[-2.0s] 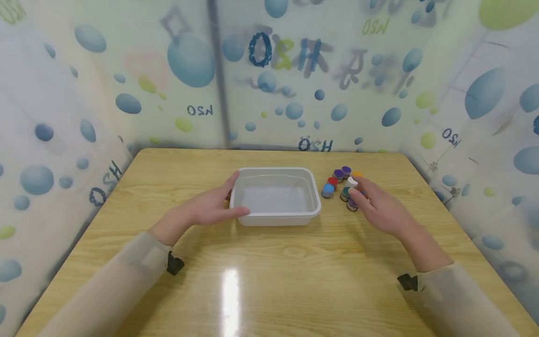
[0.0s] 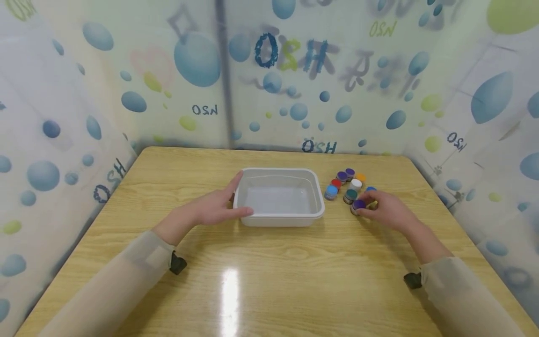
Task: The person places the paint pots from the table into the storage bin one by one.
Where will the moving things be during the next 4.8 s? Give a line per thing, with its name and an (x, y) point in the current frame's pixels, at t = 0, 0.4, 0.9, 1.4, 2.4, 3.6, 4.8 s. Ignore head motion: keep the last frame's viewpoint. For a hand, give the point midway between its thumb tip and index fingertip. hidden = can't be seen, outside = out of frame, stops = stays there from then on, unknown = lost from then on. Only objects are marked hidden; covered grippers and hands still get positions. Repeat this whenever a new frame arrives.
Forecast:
purple-lidded paint pot: (358, 207) (356, 201) (344, 189) (324, 181) (276, 177) (256, 192) (253, 192)
right hand: (352, 206) (350, 202) (338, 190) (319, 182) (269, 178) (249, 192) (247, 185)

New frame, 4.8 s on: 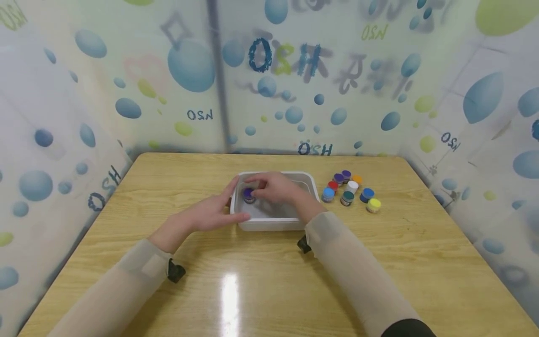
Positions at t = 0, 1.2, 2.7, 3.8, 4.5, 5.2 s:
yellow-lidded paint pot: (374, 205) hidden (373, 205) (355, 193) (307, 183) (264, 189)
right hand: (244, 189) (325, 179) (371, 204) (351, 194) (304, 183) (259, 189)

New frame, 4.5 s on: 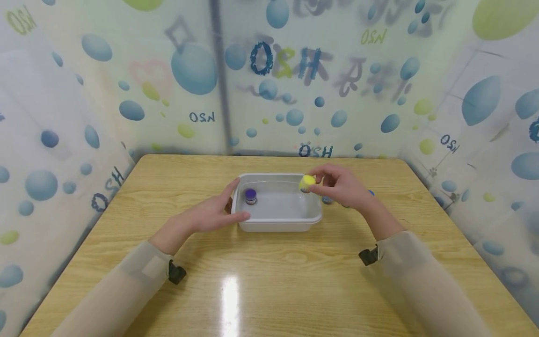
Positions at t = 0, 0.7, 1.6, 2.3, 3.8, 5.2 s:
yellow-lidded paint pot: (307, 183) (265, 189) (257, 204) (252, 205) stops
right hand: (304, 184) (260, 190) (252, 205) (251, 204) (270, 188) (373, 203)

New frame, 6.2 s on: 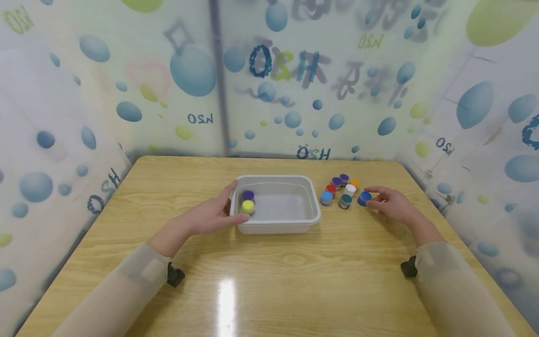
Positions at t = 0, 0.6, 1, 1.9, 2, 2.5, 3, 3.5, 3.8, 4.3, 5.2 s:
dark blue paint pot: (365, 198) (369, 201) (358, 190) (291, 195) (285, 195) (260, 200) (253, 209) (254, 214) (251, 215) stops
right hand: (361, 197) (365, 200) (355, 190) (288, 196) (282, 197) (255, 201) (249, 210) (248, 215) (249, 214) (249, 213) (287, 191)

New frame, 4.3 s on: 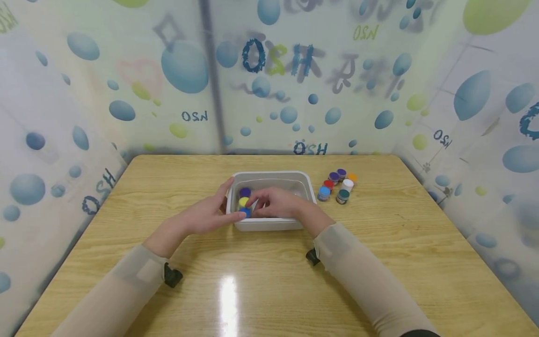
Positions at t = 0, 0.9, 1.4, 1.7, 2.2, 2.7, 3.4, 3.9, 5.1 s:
dark green-lidded paint pot: (343, 197) (343, 197) (343, 197) (343, 197) (343, 197) (341, 196) (337, 192) (320, 185) (258, 192)
right hand: (245, 211) (283, 188) (325, 191) (340, 194) (341, 197) (338, 196) (334, 193) (316, 185) (253, 193)

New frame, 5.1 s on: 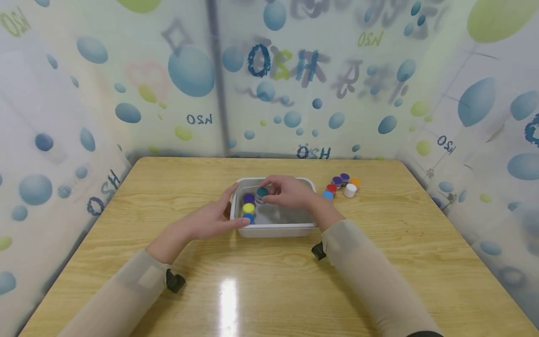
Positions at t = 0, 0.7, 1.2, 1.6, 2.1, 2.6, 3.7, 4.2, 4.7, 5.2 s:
right hand: (256, 196) (258, 199) (257, 199) (257, 198) (258, 184) (285, 177) (330, 196) (322, 197) (323, 202) (331, 198)

